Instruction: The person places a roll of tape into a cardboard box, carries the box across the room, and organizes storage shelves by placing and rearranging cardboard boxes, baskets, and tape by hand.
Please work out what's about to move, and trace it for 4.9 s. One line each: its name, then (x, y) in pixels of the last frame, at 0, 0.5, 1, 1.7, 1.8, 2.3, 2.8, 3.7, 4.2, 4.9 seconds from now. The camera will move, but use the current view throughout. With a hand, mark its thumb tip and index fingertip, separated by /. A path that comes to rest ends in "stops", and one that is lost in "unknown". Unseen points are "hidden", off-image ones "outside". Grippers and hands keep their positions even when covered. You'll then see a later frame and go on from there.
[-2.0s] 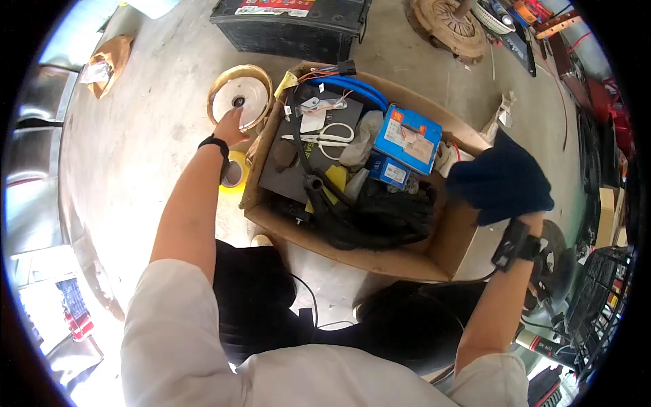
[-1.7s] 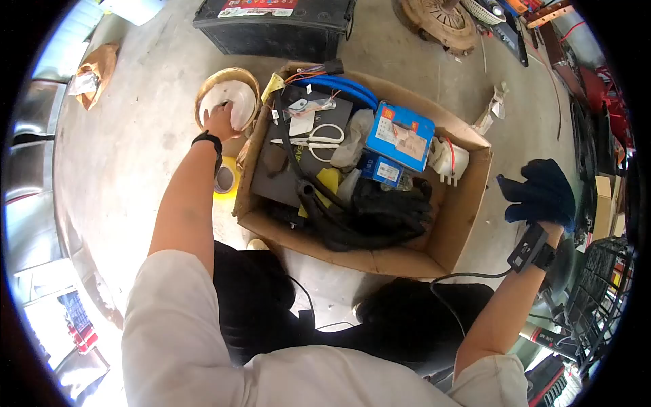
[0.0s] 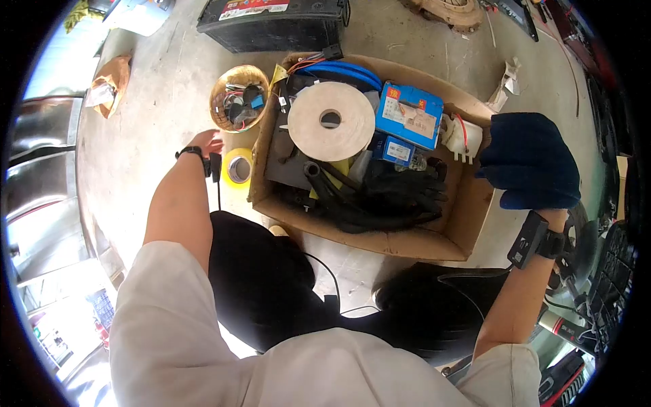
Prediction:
small woven basket of parts: (240, 99) (236, 98) (216, 115) stops
dark blue cloth: (531, 161) (522, 163) (486, 140) (463, 121) (466, 123) (466, 123) (457, 118) (480, 129) (513, 146) (511, 233)
crumpled strip of packing tape: (257, 137) (257, 137) (257, 137) (262, 109) (253, 98) (233, 58) (261, 62) stops
pink paper scrap: hidden hidden (272, 142) (272, 142) (272, 142) (272, 142) (272, 142) (237, 100) (242, 59) hidden
left hand: (217, 129)/(218, 133) (224, 124)/(226, 124) (216, 135)/(212, 144) (256, 106)/(254, 105) (237, 88)/(236, 88) (191, 53)/(193, 51) (260, 113)/(259, 110) (232, 97)/(234, 100) (264, 80)/(265, 72) (387, 217)/(402, 188)
right hand: (519, 160)/(526, 134) (520, 169)/(529, 143) (487, 142)/(493, 115) (463, 125)/(469, 97) (460, 123)/(467, 95) (467, 126)/(476, 95) (463, 122)/(472, 89) (478, 136)/(495, 105) (517, 151)/(534, 122) (528, 242)/(540, 226)

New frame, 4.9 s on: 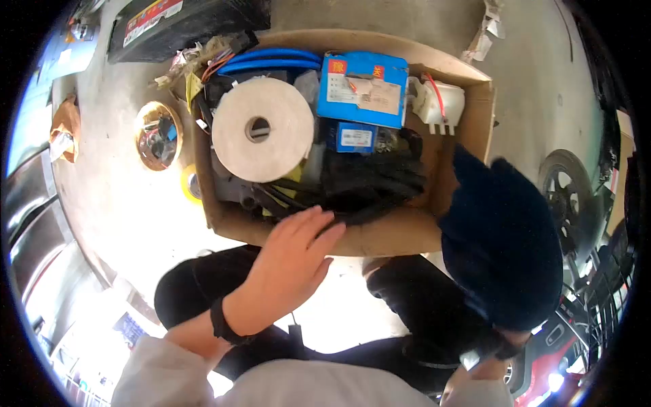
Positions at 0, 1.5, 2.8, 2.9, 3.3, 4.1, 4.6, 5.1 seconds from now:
dark blue cloth: (500, 239) (378, 270) (369, 288) (372, 297) (367, 287) (385, 307) (255, 300) (200, 252)
yellow paper note: (192, 88) (171, 102) (291, 274) (303, 295) (301, 305) (201, 315) (214, 278) (214, 278)
left hand: (332, 259)/(345, 224) (168, 116)/(168, 110) (212, 384)/(250, 334) outside/(256, 378) outside (170, 356)/(166, 346) (174, 405)/(173, 373) (117, 317)/(111, 300)
right hand: (520, 254)/(537, 232) (374, 276)/(370, 241) (341, 392)/(341, 368) outside/(333, 387) outside (314, 394)/(334, 389) (225, 395)/(230, 387) (154, 353)/(158, 330)

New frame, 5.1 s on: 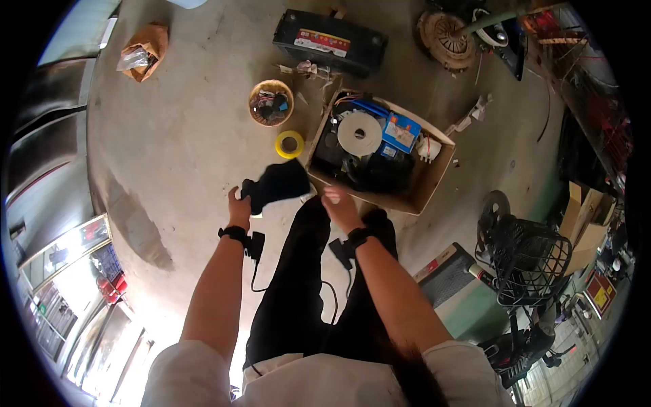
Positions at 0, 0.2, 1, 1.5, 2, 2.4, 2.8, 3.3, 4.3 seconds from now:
large cardboard box of parts: (378, 151) (378, 151) (377, 153) (380, 166) (372, 216) (323, 239) (264, 171) (274, 181) (301, 214)
dark blue cloth: (277, 184) (239, 177) (248, 150) stops
left hand: (249, 196)/(241, 187) (252, 180)/(244, 170) (314, 143)/(310, 136) (307, 158)/(302, 152) (274, 237)/(269, 230) (213, 278)/(210, 272) (172, 259)/(167, 253) (163, 262)/(158, 251) (174, 265)/(168, 248)
right hand: (326, 198)/(329, 190) (379, 194)/(382, 190) (434, 177)/(437, 178) (440, 188)/(443, 188) (456, 213)/(458, 211) (472, 203)/(477, 199) (455, 104)/(460, 99) (449, 79)/(451, 69) (483, 166)/(489, 154)

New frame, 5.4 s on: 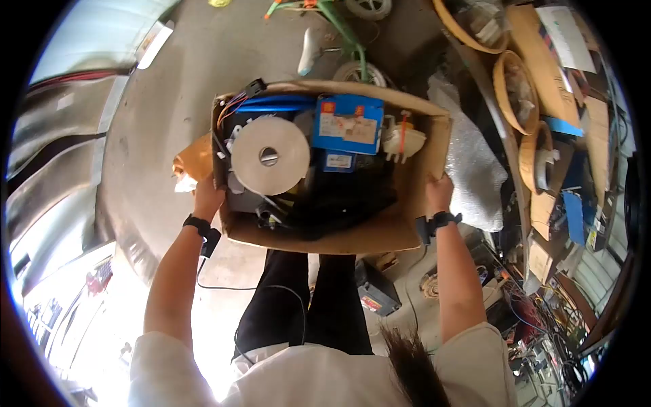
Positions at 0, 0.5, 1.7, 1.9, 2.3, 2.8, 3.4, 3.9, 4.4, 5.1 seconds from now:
large cardboard box of parts: (329, 168) (330, 169) (417, 303) (440, 308) (434, 294) (402, 274) (428, 254) (422, 228) (418, 215) (422, 217)
left hand: (223, 186)/(217, 174) (222, 176)/(221, 172) (324, 219)/(324, 201) (373, 247)/(372, 229) (385, 225)/(385, 214) (418, 205)/(420, 197) (417, 187)/(417, 180) (393, 184)/(391, 180) (379, 182)/(377, 177) (468, 203)/(474, 192)
right hand: (430, 172)/(433, 169) (427, 170)/(431, 171) (445, 337)/(445, 334) (453, 335)/(457, 333) (444, 328)/(443, 327) (381, 314)/(377, 313) (423, 298)/(418, 298) (435, 268)/(435, 266) (441, 246)/(439, 248) (547, 219)/(538, 216)

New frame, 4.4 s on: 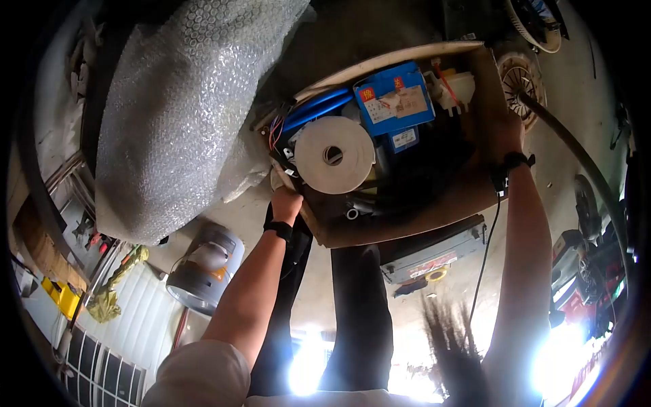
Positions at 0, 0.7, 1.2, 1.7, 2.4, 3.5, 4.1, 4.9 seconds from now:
large cardboard box of parts: (392, 146) (387, 160) stops
small cardboard box with green carton: (137, 5) (137, 5) hidden hidden hidden (91, 378) hidden hidden
left hand: (300, 197)/(293, 196) (215, 262)/(185, 208) (130, 383)/(94, 350) unknown

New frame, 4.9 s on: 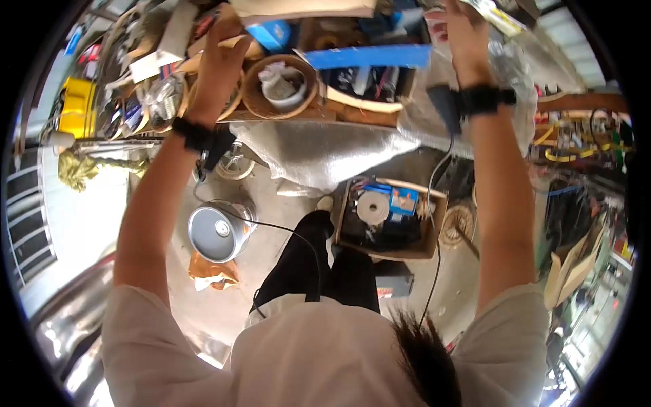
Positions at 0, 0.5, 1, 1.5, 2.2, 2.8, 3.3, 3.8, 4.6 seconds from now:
large cardboard box of parts: (391, 218) (391, 218) (395, 217) (400, 219) (418, 223) (439, 253) (411, 280) (417, 271) (417, 246)
left hand: (249, 42)/(240, 34) (338, 217)/(336, 209) (341, 213)/(336, 211) (343, 212)/(340, 213) (344, 240)/(338, 239) (341, 285)/(337, 280) (346, 302)/(341, 299) (373, 303)/(372, 301) (391, 294)/(393, 291)
right hand: (442, 2)/(437, 6) (432, 230)/(436, 232) (438, 226)/(442, 227) (442, 228)/(444, 233) (480, 224)/(484, 222) (513, 227)/(517, 225) (508, 239)/(516, 235) (511, 217)/(522, 213) (502, 199)/(509, 196)

